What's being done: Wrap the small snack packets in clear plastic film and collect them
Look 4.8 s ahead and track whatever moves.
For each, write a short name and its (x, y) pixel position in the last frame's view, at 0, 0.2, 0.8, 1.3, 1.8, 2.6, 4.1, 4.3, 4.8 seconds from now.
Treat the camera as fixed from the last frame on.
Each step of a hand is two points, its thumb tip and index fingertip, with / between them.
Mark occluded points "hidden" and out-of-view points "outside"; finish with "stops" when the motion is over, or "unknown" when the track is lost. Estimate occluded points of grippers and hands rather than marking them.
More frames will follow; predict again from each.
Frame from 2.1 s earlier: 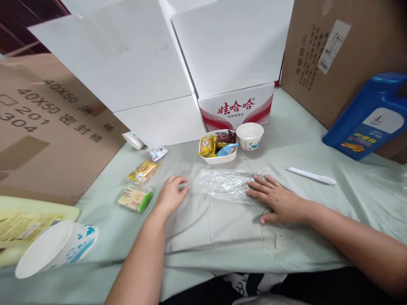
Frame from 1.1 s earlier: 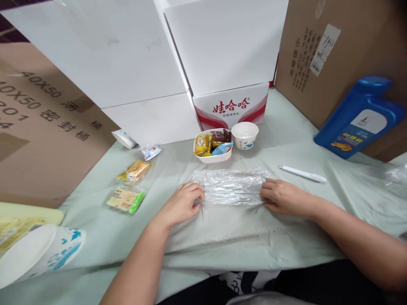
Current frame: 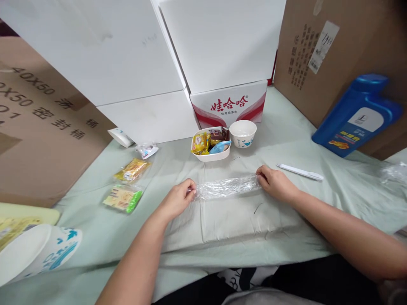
clear plastic film: (228, 187) (226, 187) (228, 184) (237, 195) (241, 194) (238, 194) (233, 186) stops
left hand: (194, 191)/(194, 192) (189, 193)/(189, 191) (200, 192)/(201, 183) (237, 227)/(246, 210) (237, 230)/(240, 195) (235, 224)/(242, 209) (227, 209)/(233, 193) (229, 207)/(232, 195) (215, 195)/(218, 194)
right hand: (260, 176)/(257, 176) (261, 175)/(260, 174) (259, 200)/(250, 182) (263, 221)/(258, 224) (237, 174)/(238, 175) (235, 194)/(228, 183) (236, 184)/(236, 180) (236, 183)/(237, 180) (240, 187)/(230, 187)

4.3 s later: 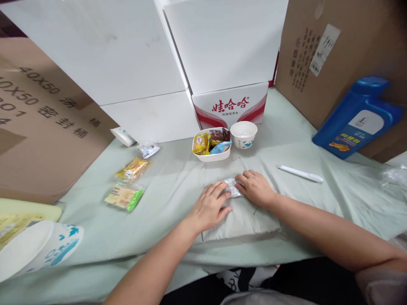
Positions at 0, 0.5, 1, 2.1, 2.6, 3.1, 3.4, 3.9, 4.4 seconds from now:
clear plastic film: (233, 187) (232, 186) (236, 131) hidden hidden hidden hidden hidden hidden
white pen-shaped cutter: (300, 174) (300, 174) hidden (279, 165) (269, 173) (260, 183) (303, 178) stops
white and brown snack packet: (149, 150) (149, 150) (149, 150) (166, 146) (232, 193) (238, 196) (242, 193) (237, 199) (232, 199)
clear plastic film: (149, 150) (149, 150) (149, 150) (166, 146) (231, 192) (237, 194) (241, 191) (237, 198) (230, 197)
left hand: (228, 207)/(232, 195) (215, 195)/(218, 194) (218, 198)/(219, 194) (173, 153)/(168, 147) (219, 204)/(228, 200) (232, 203)/(233, 186) (233, 200)/(234, 197) (233, 201)/(232, 202) (224, 195)/(217, 195)
right hand: (236, 183)/(238, 181) (240, 187)/(230, 187) (237, 134)/(237, 132) (282, 169)/(278, 164) (267, 178)/(259, 175) (258, 188)/(248, 185) (261, 182)/(255, 178) (245, 203)/(240, 197) (244, 207)/(234, 195)

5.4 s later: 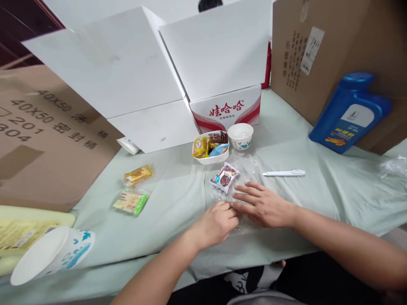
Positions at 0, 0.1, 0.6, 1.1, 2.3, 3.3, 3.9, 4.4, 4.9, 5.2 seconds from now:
white and brown snack packet: (225, 177) (224, 177) (234, 185) (215, 171) (208, 139) stops
clear plastic film: (234, 193) (234, 199) (232, 203) (234, 204) (228, 199) (236, 177) (231, 176) (231, 180) (230, 184) (231, 184)
left hand: (230, 222)/(234, 226) (227, 223)/(230, 225) (223, 197)/(225, 183) (202, 173)/(202, 168) (207, 193)/(205, 192) (208, 205)/(205, 210) (200, 181)/(193, 187) (199, 179)/(194, 184) (202, 190)/(198, 174) (201, 191)/(203, 175)
right hand: (246, 208)/(235, 200) (249, 197)/(245, 191) (251, 206)/(248, 183) (258, 187)/(262, 183) (261, 201)/(253, 180) (285, 151)/(281, 152) (266, 174)/(268, 173) (262, 180)/(261, 164) (262, 181)/(263, 159) (265, 178)/(259, 177)

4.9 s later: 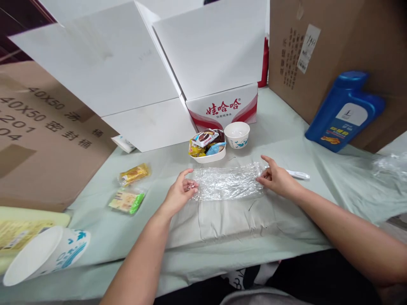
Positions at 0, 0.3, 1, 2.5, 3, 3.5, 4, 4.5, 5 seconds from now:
clear plastic film: (227, 183) (227, 183) (227, 186) (223, 190) (223, 190) (225, 187) (224, 190) (222, 189) (224, 184)
left hand: (199, 189)/(195, 173) (197, 190)/(200, 173) (196, 191)/(197, 173) (197, 200)/(196, 181) (190, 194)/(192, 192) (191, 212)/(194, 214) (194, 190)/(193, 190) (188, 187)/(184, 189) (195, 190)/(199, 182)
right hand: (259, 179)/(259, 158) (261, 176)/(255, 175) (264, 184)/(251, 168) (251, 188)/(245, 177) (253, 200)/(247, 190) (260, 195)/(259, 199) (256, 179)/(254, 180) (254, 177)/(255, 177) (254, 187)/(247, 183)

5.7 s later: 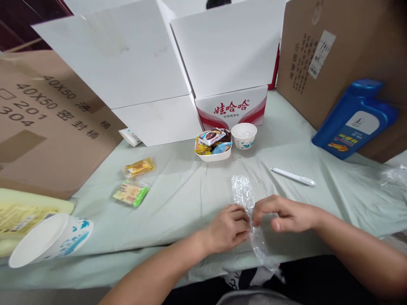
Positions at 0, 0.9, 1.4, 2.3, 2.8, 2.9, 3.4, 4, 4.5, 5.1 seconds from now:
white pen-shaped cutter: (293, 176) (293, 176) (293, 176) (293, 176) (293, 176) (293, 176) (293, 176) (293, 176) (279, 171) (289, 175)
clear plastic film: (252, 222) (239, 197) (241, 199) (244, 197) (249, 198) (242, 201) (245, 128) hidden hidden hidden
yellow snack packet: (139, 168) (139, 168) (139, 168) (139, 168) (139, 168) (139, 168) (139, 168) (139, 168) (139, 168) (167, 162)
clear plastic film: (140, 168) (140, 168) (140, 168) (140, 168) (140, 168) (140, 168) (140, 168) (140, 168) (140, 168) (169, 162)
left hand: (252, 236)/(253, 235) (239, 199)/(228, 183) (239, 204)/(244, 196) (233, 205)/(243, 184) (234, 206)/(246, 207) (232, 206)/(244, 207) (224, 198)/(231, 200) (180, 169)/(181, 161) (145, 172)/(145, 170) (170, 167)/(169, 166)
right hand: (271, 230)/(257, 230) (251, 206)/(243, 189) (248, 205)/(244, 188) (248, 190)/(247, 190) (250, 190)/(245, 187) (246, 205)/(239, 200) (249, 134)/(244, 132) (255, 149)/(256, 144) (268, 171)/(269, 168) (267, 173)/(267, 168)

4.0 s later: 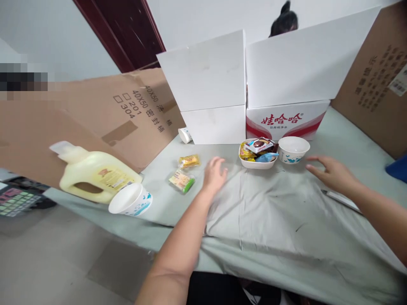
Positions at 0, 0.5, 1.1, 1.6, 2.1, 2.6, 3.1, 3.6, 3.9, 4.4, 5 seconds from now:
white pen-shaped cutter: (342, 202) (334, 196) (349, 204) (336, 198) (329, 205) (361, 202) stops
yellow snack packet: (189, 161) (189, 161) (213, 160) (289, 204) (291, 208) (287, 211) (285, 203) (290, 205) (286, 203) (286, 204) (293, 203)
clear plastic film: (189, 161) (189, 161) (215, 161) (288, 202) (291, 208) (288, 209) (281, 200) (294, 202) (288, 216) (286, 215) (283, 214)
left hand: (224, 169)/(226, 162) (193, 165)/(193, 164) (213, 166)/(212, 164) (274, 211)/(273, 213) (276, 216)/(281, 200) (278, 213)/(276, 212) (241, 187)/(243, 186) (271, 203)/(275, 205) (257, 193)/(263, 199) (264, 210)/(275, 210) (249, 198)/(258, 208)
right hand: (306, 165)/(306, 160) (318, 192)/(318, 190) (317, 194)/(316, 189) (338, 197)/(333, 196) (321, 206)/(312, 202) (288, 217)/(286, 210) (307, 198)/(308, 201) (334, 209)/(327, 209) (313, 255)/(300, 237) (300, 217)/(295, 216) (312, 216)/(310, 222)

